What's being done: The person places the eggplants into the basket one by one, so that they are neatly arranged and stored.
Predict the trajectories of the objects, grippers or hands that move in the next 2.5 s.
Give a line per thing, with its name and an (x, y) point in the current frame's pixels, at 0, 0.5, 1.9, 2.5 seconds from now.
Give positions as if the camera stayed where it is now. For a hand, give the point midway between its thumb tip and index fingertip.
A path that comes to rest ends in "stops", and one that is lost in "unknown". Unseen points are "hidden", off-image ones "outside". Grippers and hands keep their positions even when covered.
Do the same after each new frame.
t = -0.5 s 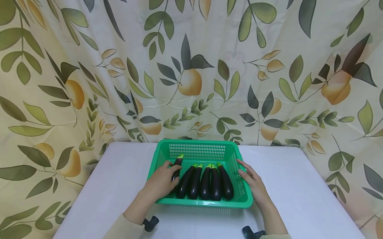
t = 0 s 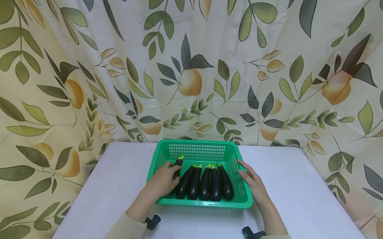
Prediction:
dark purple eggplant: (176, 173) (175, 176) (173, 180) (173, 182)

